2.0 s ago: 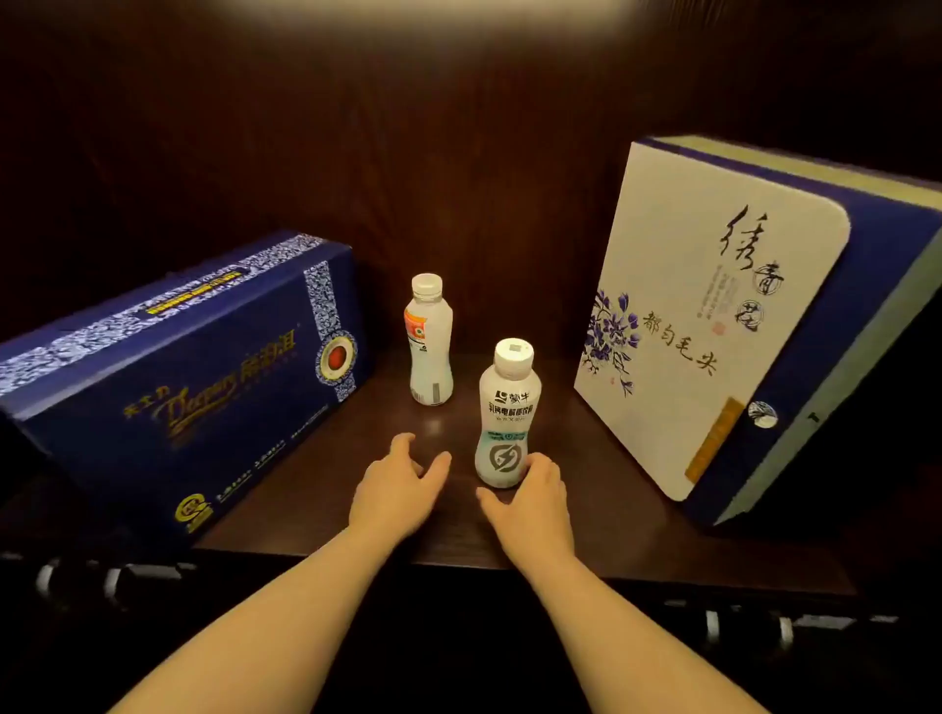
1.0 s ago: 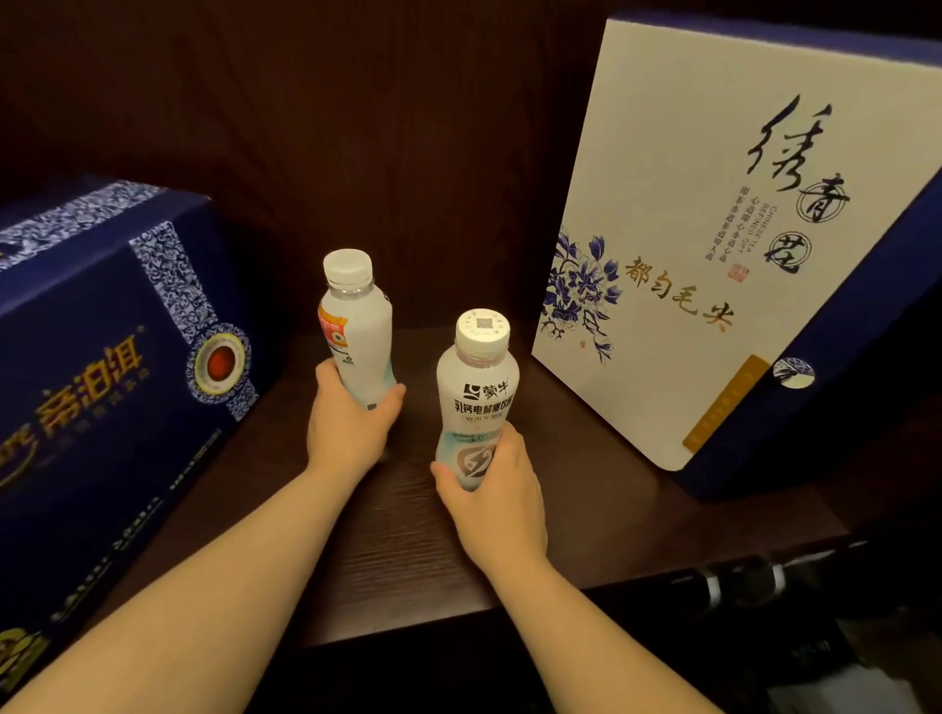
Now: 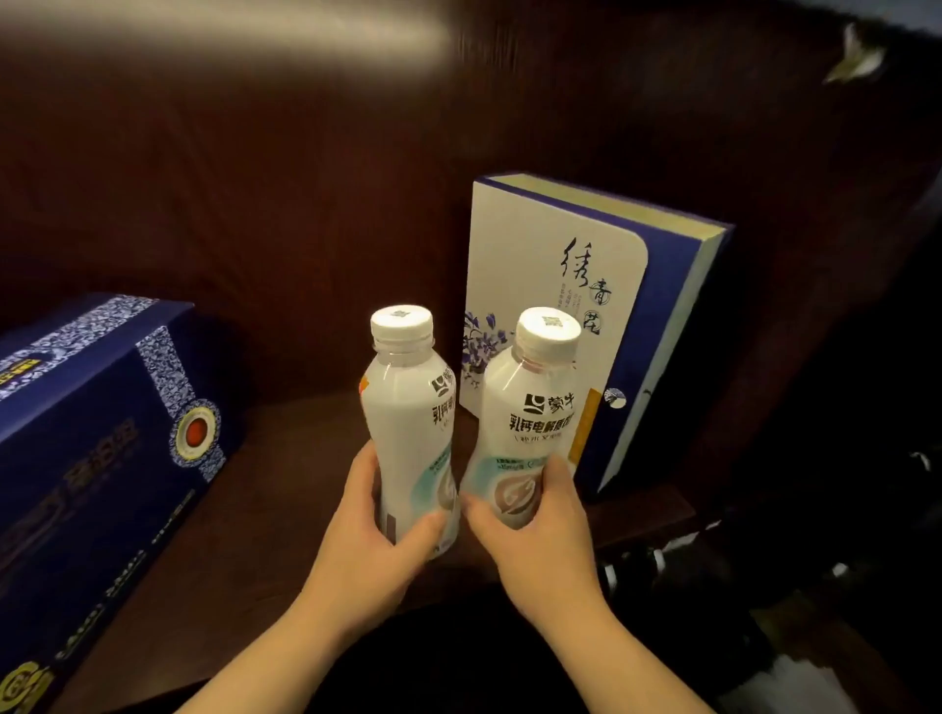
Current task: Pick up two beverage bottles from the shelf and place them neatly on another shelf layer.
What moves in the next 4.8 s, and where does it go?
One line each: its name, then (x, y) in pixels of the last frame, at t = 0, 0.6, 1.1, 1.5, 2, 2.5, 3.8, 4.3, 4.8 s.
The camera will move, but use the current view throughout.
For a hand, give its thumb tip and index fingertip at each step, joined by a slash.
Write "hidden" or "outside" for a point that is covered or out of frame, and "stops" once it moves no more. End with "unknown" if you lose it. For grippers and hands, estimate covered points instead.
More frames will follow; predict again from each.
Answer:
white beverage bottle: (411, 431) outside outside (920, 354) (860, 349) (867, 352) (881, 374) (898, 379) (900, 379)
white beverage bottle: (525, 420) outside outside outside (915, 362) (923, 361) (930, 370) (940, 376) (937, 376)
left hand: (441, 516)/(403, 431) outside outside (924, 394)/(902, 357) (873, 380)/(842, 355) (890, 386)/(840, 352) (909, 413)/(870, 388) (930, 420)/(888, 392) (935, 421)/(892, 392)
right hand: (463, 506)/(501, 453) outside outside outside (895, 398)/(904, 379) (900, 398)/(917, 378) (914, 410)/(916, 388) (925, 419)/(925, 388) (923, 421)/(927, 391)

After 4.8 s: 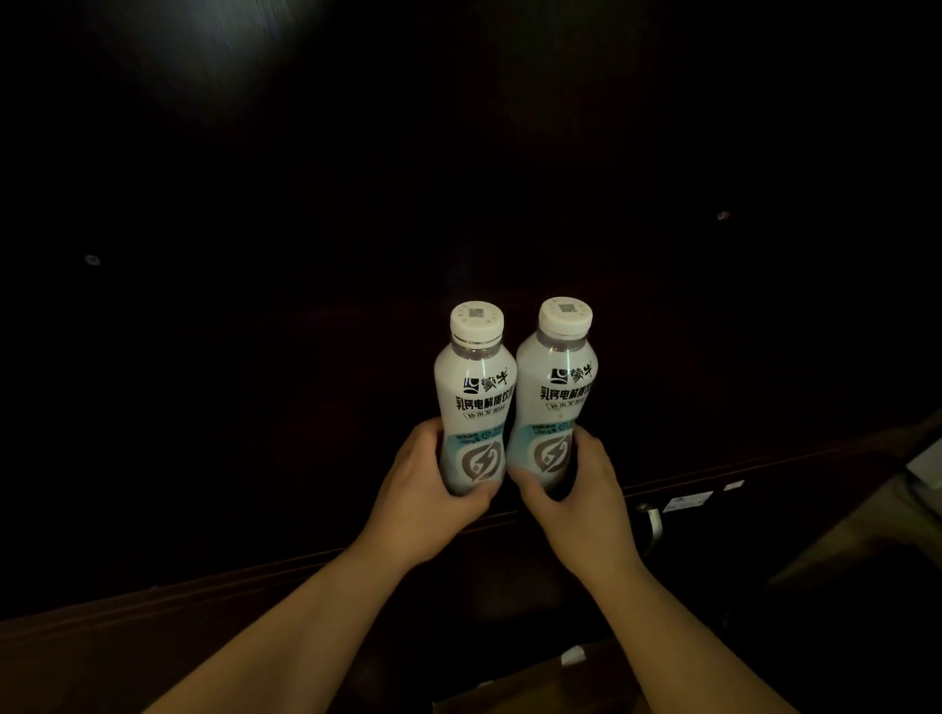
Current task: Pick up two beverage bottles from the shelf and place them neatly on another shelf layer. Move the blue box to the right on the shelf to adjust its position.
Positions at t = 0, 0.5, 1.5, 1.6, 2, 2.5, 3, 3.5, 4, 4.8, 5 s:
left hand: (499, 484)/(460, 423) (499, 486)/(460, 421) (495, 498)/(448, 409) (495, 491)/(436, 403) (373, 514)/(375, 495) unknown
right hand: (513, 477)/(553, 421) (516, 474)/(551, 418) (516, 480)/(562, 416) (520, 483)/(575, 421) (518, 532)/(543, 505) unknown

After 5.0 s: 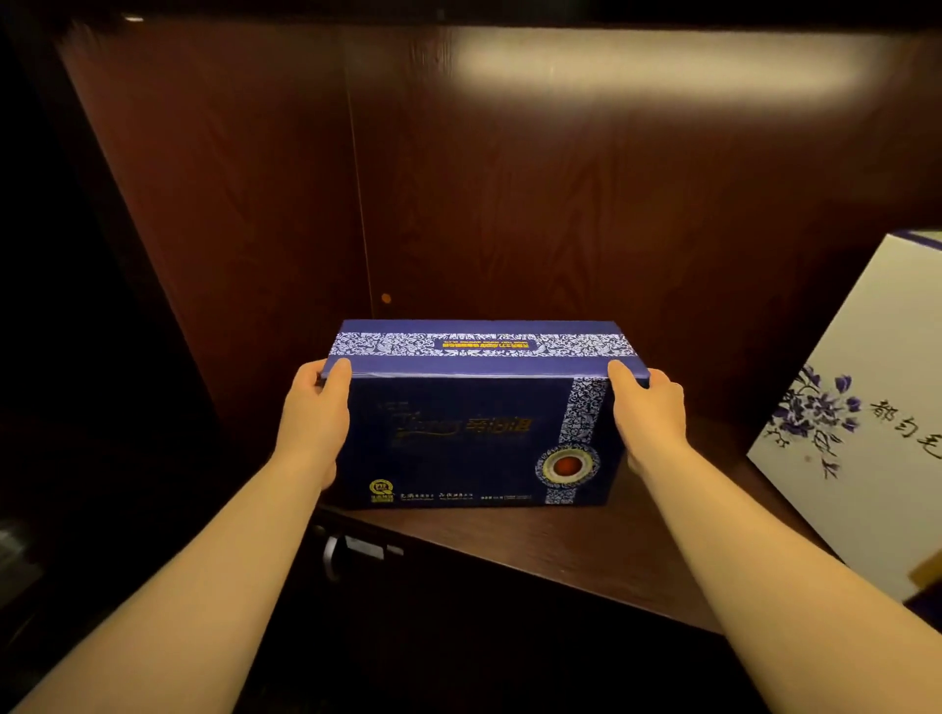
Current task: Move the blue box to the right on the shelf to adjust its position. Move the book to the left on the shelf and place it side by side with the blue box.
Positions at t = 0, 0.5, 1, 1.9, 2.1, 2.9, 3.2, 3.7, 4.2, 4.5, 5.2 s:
blue tea box: (478, 417) (480, 432) (483, 441) (490, 447) (489, 448) (443, 420) stops
white and blue book-shaped box: (871, 420) (871, 420) (871, 420) (871, 420) (871, 420) (871, 420) (871, 420) (871, 420) outside outside outside
left hand: (340, 358)/(344, 361) (333, 353)/(344, 360) (320, 376)/(345, 382) (329, 380)/(352, 385) (326, 381)/(349, 386) (369, 372)/(343, 348) (578, 383)/(564, 357) (886, 260)/(825, 264) (877, 236)/(854, 263) (834, 245)/(826, 256) (797, 296)/(775, 314)
right hand: (618, 359)/(628, 371) (641, 404)/(622, 420) (643, 418)/(622, 425) (657, 432)/(632, 442) (655, 433)/(631, 443) (662, 442)/(689, 432) (841, 436)/(867, 423) outside outside outside outside

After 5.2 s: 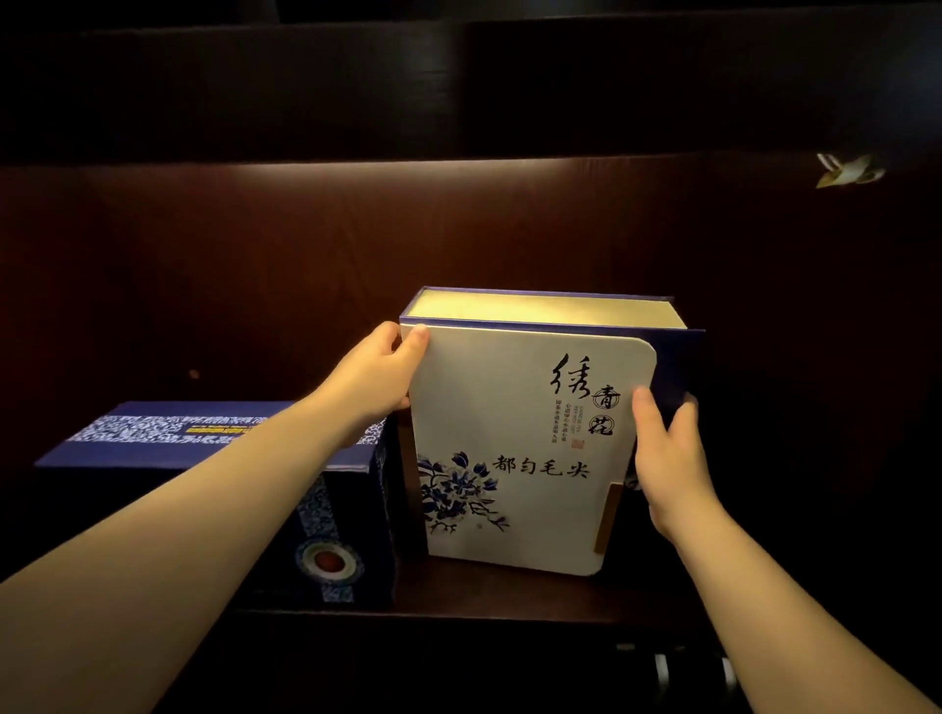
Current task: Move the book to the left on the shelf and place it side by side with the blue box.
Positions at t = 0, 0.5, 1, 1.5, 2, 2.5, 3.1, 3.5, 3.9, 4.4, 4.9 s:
blue tea box: (243, 493) (243, 493) (243, 493) (243, 493) (243, 493) (243, 493) (243, 493) (243, 493) (266, 496) (277, 495) (286, 496)
white and blue book-shaped box: (537, 439) (517, 456) (516, 459) (517, 463) (516, 466) (514, 465) (515, 463) (515, 463) (529, 454) (529, 453) (540, 452)
left hand: (423, 325)/(426, 340) (394, 335)/(397, 357) (388, 338)/(390, 360) (387, 339)/(389, 363) (383, 343)/(387, 364) (384, 351)/(388, 368) (319, 347)/(327, 355) outside (39, 462)/(88, 458) (61, 461)/(99, 456) (66, 463)/(107, 458)
right hand: (641, 388)/(650, 380) (627, 398)/(632, 390) (625, 399)/(630, 391) (627, 401)/(631, 395) (632, 407)/(636, 396) (626, 403)/(632, 392) (632, 414)/(645, 403) (640, 455)/(655, 446) (668, 466)/(637, 455) (666, 463)/(629, 451) (675, 463)/(641, 456)

